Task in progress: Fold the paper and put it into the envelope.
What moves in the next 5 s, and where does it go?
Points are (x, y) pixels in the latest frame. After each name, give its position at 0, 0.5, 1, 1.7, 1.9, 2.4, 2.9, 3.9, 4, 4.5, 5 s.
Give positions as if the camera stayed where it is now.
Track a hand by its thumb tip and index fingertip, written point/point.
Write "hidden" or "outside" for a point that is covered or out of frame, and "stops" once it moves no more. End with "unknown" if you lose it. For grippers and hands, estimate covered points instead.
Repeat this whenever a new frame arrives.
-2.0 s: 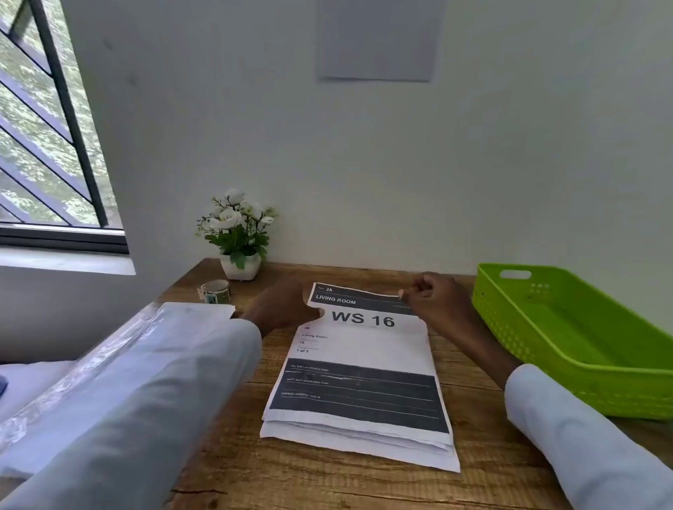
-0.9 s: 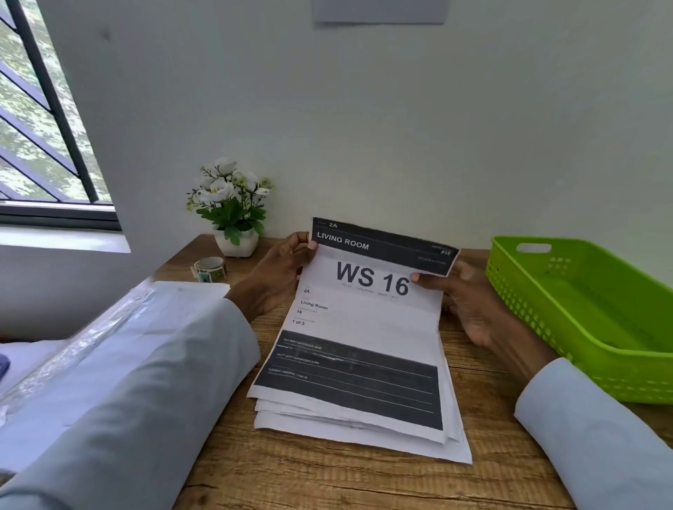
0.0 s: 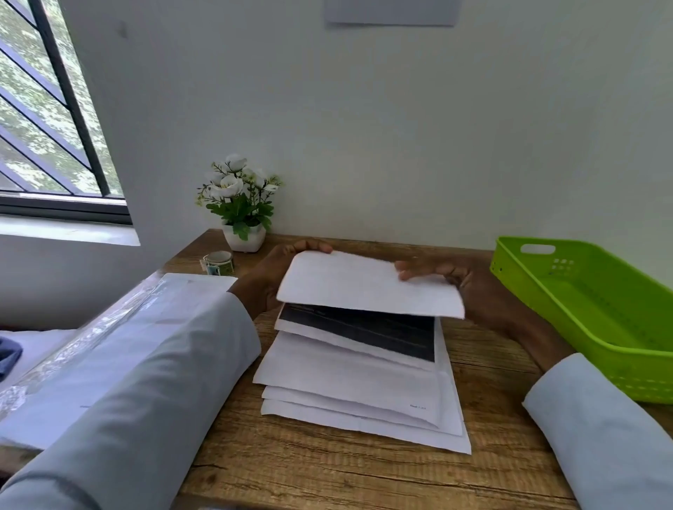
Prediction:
printed WS 16 paper sheet: (368, 286) (371, 282) (369, 267) (381, 262) (379, 267) (389, 268) (398, 268) (393, 275) stops
white envelope: (131, 343) (131, 343) (131, 343) (131, 343) (131, 343) (131, 343) (131, 343) (163, 350) (165, 354) (165, 347) (179, 343)
left hand: (320, 253)/(331, 254) (318, 233)/(328, 229) (302, 217)/(319, 209) (335, 271)/(338, 243) (334, 271)/(335, 256) (373, 279)/(364, 275) (385, 263)/(389, 263) (234, 290)/(191, 270) (233, 297)/(196, 274) (236, 304)/(214, 270) (248, 300)/(240, 278)
right hand: (413, 301)/(401, 275) (422, 261)/(425, 218) (417, 267)/(415, 247) (423, 274)/(430, 239) (424, 268)/(428, 249) (421, 251)/(423, 242) (424, 246)/(418, 240) (384, 282)/(387, 268) stops

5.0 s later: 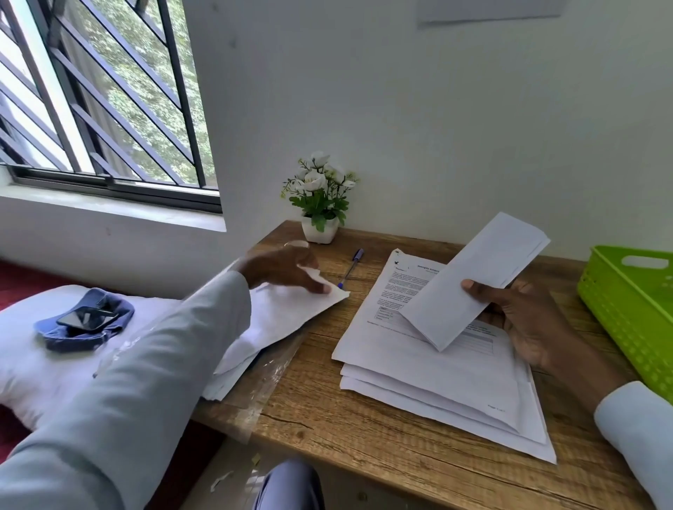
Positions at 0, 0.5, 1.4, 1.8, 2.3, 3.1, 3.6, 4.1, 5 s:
printed WS 16 paper sheet: (474, 280) (481, 273) (575, 251) (587, 249) (601, 246) (578, 254) (531, 256) (538, 268) (531, 269)
white envelope: (271, 315) (281, 308) (410, 303) (473, 219) (456, 242) (442, 280) (391, 254) (395, 265) (445, 282)
left hand: (327, 286)/(319, 265) (325, 252)/(323, 248) (451, 252)/(457, 248) (447, 155)/(457, 142) (382, 248)/(382, 241) (384, 300)/(389, 292) (423, 275)/(413, 272) (452, 282)/(438, 289) (438, 333)/(455, 241)
right hand: (467, 283)/(468, 270) (474, 275)/(477, 262) (541, 245)/(550, 245) (550, 244)/(555, 244) (556, 243)/(568, 246) (533, 269)/(542, 268) (505, 262)/(518, 249) (501, 275)/(515, 269) (489, 284)/(492, 275)

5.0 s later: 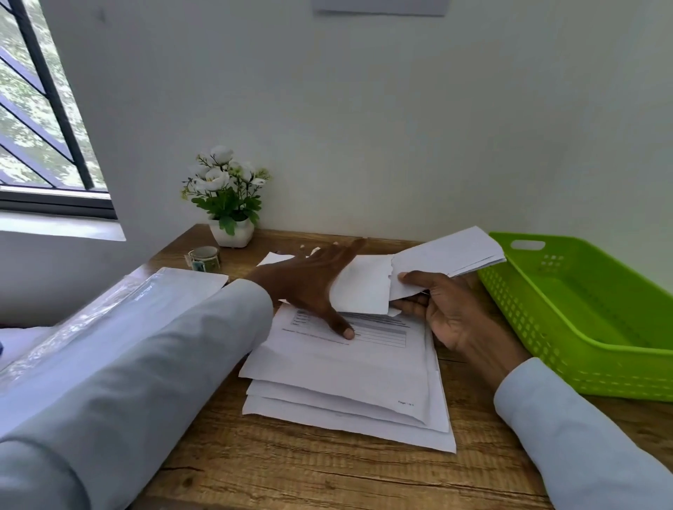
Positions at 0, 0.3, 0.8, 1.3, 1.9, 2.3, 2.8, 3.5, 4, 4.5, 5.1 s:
printed WS 16 paper sheet: (433, 261) (440, 260) (431, 260) (414, 261) (403, 273) hidden hidden hidden hidden hidden hidden
white envelope: (345, 284) (350, 272) (339, 279) (337, 279) (347, 287) (341, 300) (345, 304) (344, 314) (350, 293) (363, 344) (354, 357)
left hand: (351, 334)/(365, 238) (367, 318)/(377, 227) (372, 316)/(361, 242) (370, 315)/(361, 242) (377, 326)/(370, 250) (355, 341)/(358, 263) (365, 306)/(361, 264) (351, 289)/(333, 280) (336, 252)/(346, 255) (357, 254)/(360, 238) (366, 244)/(361, 241)
right hand: (397, 279)/(400, 270) (410, 269)/(420, 256) (454, 240)/(453, 245) (425, 256)/(442, 247) (397, 284)/(404, 271) (404, 297)/(406, 291) (409, 294)/(403, 284) (413, 282)/(423, 280) (427, 242)/(427, 237) (413, 253)/(409, 242) (415, 264)/(404, 256)

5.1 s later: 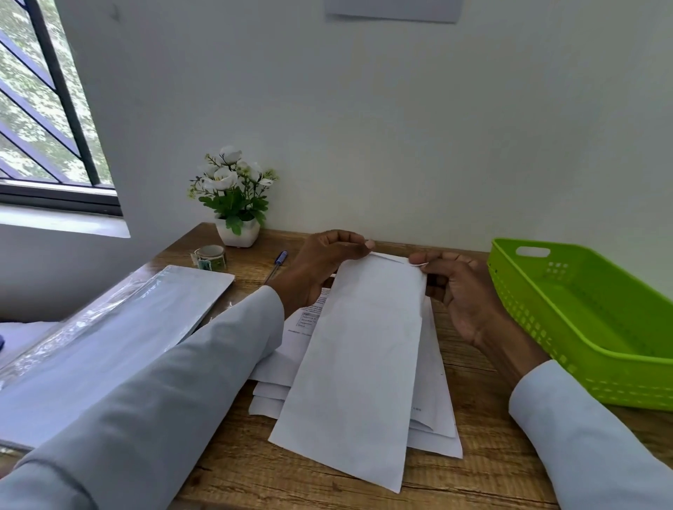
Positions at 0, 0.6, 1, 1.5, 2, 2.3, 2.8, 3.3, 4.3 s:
white envelope: (360, 360) (387, 295) (412, 295) (363, 258) (401, 306) (400, 312) (396, 305) (375, 288) (331, 324)
left hand: (374, 247)/(369, 244) (352, 202)/(348, 198) (334, 227)/(334, 216) (324, 238)/(325, 229) (333, 262)/(336, 256) (335, 268)/(337, 266) (317, 297)/(317, 292) (301, 266)/(304, 267) (337, 291)/(332, 290)
right hand: (423, 268)/(412, 260) (389, 270)/(386, 268) (407, 257)/(407, 263) (403, 283)/(369, 266) (335, 232)/(344, 231) (325, 250)/(337, 257) (320, 242)/(330, 247) (369, 257)/(378, 255) (382, 296)/(379, 282)

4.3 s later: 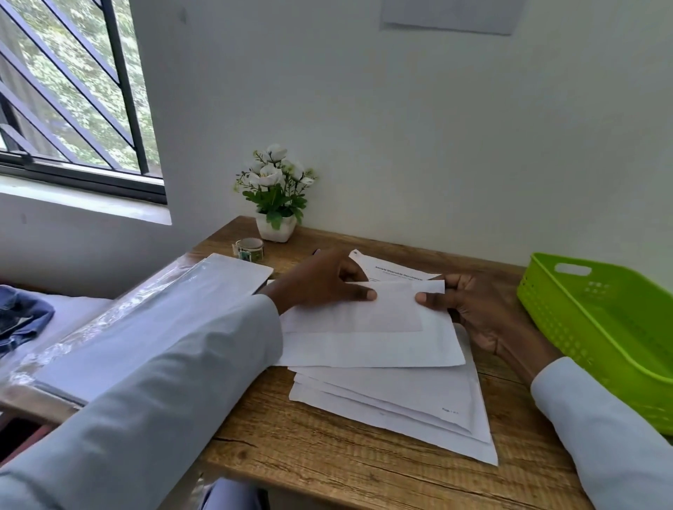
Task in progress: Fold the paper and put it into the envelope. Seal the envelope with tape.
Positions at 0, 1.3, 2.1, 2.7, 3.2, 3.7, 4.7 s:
white envelope: (363, 324) (249, 315) (252, 313) stops
small roll of printed sticker tape: (249, 249) (243, 248) (245, 248) (250, 247) (268, 257) (254, 251) (254, 249)
small teal stamp sticker: hidden hidden hidden (263, 243) (283, 252) (269, 249) (310, 246)
left hand: (374, 292)/(368, 290) (247, 283)/(242, 282) (242, 254)/(242, 252) (247, 259)/(241, 259) (269, 269)/(252, 265) (252, 258)/(256, 247) (289, 294)/(287, 281)
right hand: (419, 300)/(414, 287) (258, 252)/(259, 248) (245, 260)/(252, 257) (265, 247)/(270, 245) (281, 256)/(290, 255) (270, 251)/(277, 250) (311, 247)/(315, 249)

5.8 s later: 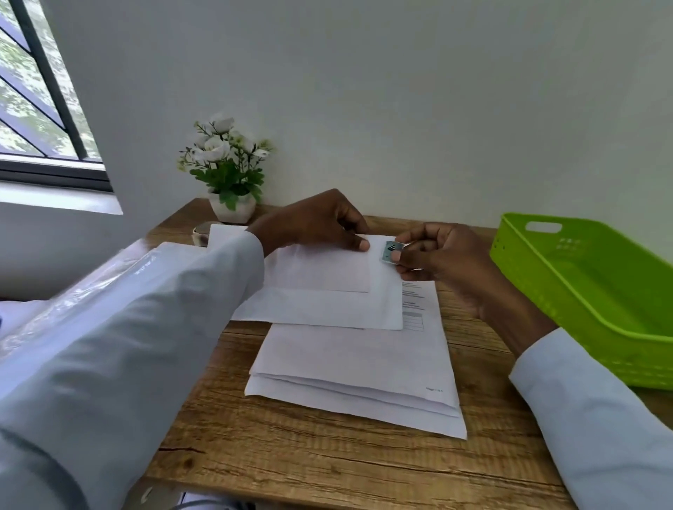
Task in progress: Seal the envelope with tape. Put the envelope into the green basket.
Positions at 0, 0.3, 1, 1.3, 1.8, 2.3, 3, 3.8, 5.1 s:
white envelope: (310, 282) (314, 285) (314, 283) (314, 281) (316, 275) (324, 270) (372, 256) (385, 236) (600, 273)
small teal stamp sticker: (392, 252) (388, 256) (384, 255) (384, 255) (388, 244) (400, 239) (446, 218) (466, 264) outside
left hand: (365, 245)/(368, 245) (367, 250)/(372, 249) (377, 247)/(370, 249) (378, 247)/(372, 247) (384, 240)/(378, 245) (403, 236)/(389, 241) (311, 235)/(310, 217) (317, 175)/(326, 188) (549, 252)/(540, 225)
right hand: (393, 257)/(397, 245) (389, 252)/(394, 250) (384, 248)/(397, 243) (380, 246)/(398, 243) (383, 249)/(384, 243) (391, 250)/(391, 239) (438, 228)/(442, 224) (429, 232)/(425, 229) (654, 278)/(669, 267)

